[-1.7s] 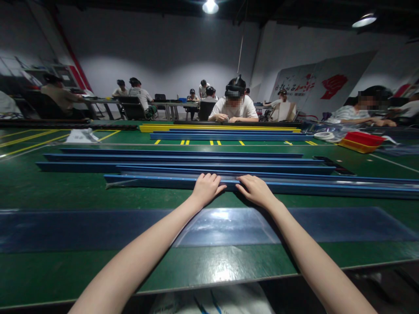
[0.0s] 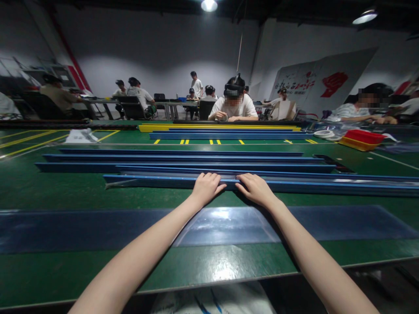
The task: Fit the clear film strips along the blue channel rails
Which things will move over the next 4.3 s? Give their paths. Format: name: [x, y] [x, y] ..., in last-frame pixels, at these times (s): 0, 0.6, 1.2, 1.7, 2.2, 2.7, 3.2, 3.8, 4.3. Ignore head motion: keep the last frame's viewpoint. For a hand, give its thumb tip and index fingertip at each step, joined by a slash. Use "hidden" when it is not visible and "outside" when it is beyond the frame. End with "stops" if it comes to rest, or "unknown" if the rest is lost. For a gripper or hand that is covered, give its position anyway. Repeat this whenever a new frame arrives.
blue channel rail lined with clear film: [288, 183] [288, 183] [288, 183] [288, 183] [290, 183] [300, 183] [308, 183] stops
right hand: [237, 185]/[237, 182] [237, 184]/[240, 184] [236, 184]/[240, 184] [236, 185]/[239, 184] [235, 182]/[239, 183] [245, 181]/[247, 183] [253, 181]/[255, 184] [251, 182]/[253, 183] [242, 185]/[244, 183]

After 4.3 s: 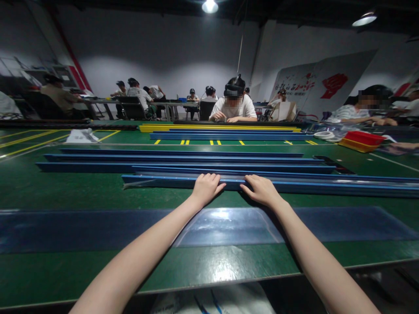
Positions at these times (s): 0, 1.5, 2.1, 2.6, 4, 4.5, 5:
blue channel rail lined with clear film: [307, 184] [307, 183] [311, 184] [321, 185] [322, 185] [330, 185] [335, 185]
right hand: [242, 185]/[244, 183] [236, 183]/[239, 184] [241, 182]/[243, 184] [252, 182]/[255, 185] [237, 183]/[241, 184] [246, 183]/[249, 183] [251, 184]/[254, 184]

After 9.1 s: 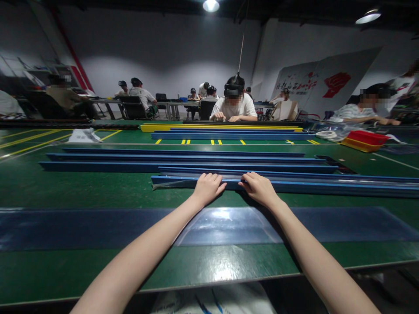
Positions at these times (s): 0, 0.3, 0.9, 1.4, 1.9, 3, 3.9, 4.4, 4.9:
blue channel rail lined with clear film: [337, 184] [337, 184] [337, 184] [339, 185] [339, 185] [317, 183] [315, 182] [312, 182] [304, 183]
left hand: [226, 184]/[219, 183] [226, 184]/[219, 183] [225, 184]/[219, 183] [226, 184]/[219, 182] [226, 184]/[218, 181] [204, 185]/[203, 181] [186, 184]/[188, 183] [185, 185]/[187, 180] [184, 185]/[184, 178]
right hand: [240, 183]/[243, 184] [239, 183]/[242, 184] [239, 183]/[242, 184] [237, 182]/[240, 184] [238, 182]/[242, 185] [237, 185]/[238, 185] [206, 184]/[210, 185] [207, 185]/[210, 184] [213, 186]/[214, 184]

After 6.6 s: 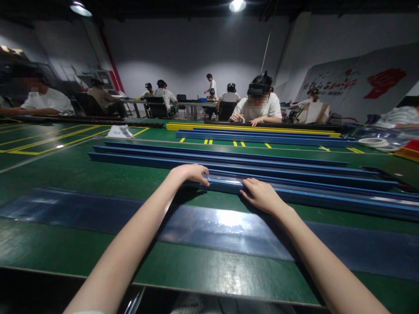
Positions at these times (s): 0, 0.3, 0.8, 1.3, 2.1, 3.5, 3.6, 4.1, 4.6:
blue channel rail lined with clear film: [364, 201] [365, 202] [366, 202] [376, 201] [391, 203] [318, 196] [313, 194] [295, 193] [275, 189]
left hand: [209, 186]/[207, 177] [208, 186]/[206, 179] [215, 189]/[212, 184] [226, 186]/[223, 184] [256, 190]/[251, 186] [233, 189]/[231, 183] [236, 189]/[235, 184] [223, 186]/[223, 184] [223, 187]/[222, 181]
right hand: [241, 191]/[244, 190] [242, 191]/[244, 190] [242, 191]/[243, 189] [251, 187]/[251, 188] [286, 189]/[283, 193] [257, 185]/[257, 187] [252, 184]/[253, 186] [265, 188]/[266, 188] [273, 186]/[272, 190]

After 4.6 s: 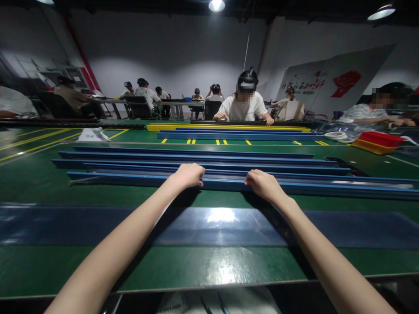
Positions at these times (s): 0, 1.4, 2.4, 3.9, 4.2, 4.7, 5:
blue channel rail lined with clear film: [249, 183] [189, 178] [169, 175] [195, 163] [195, 162] [197, 164] [199, 166]
left hand: [202, 185]/[201, 180] [212, 183]/[210, 178] [205, 177]/[196, 177] [191, 155]/[190, 157] [192, 154]/[190, 158] [193, 156]/[191, 159] [197, 156]/[191, 159]
right hand: [248, 180]/[247, 184] [236, 180]/[236, 181] [245, 177]/[250, 175] [234, 159]/[239, 161] [234, 158]/[239, 160] [237, 160]/[241, 161] [238, 160]/[241, 161]

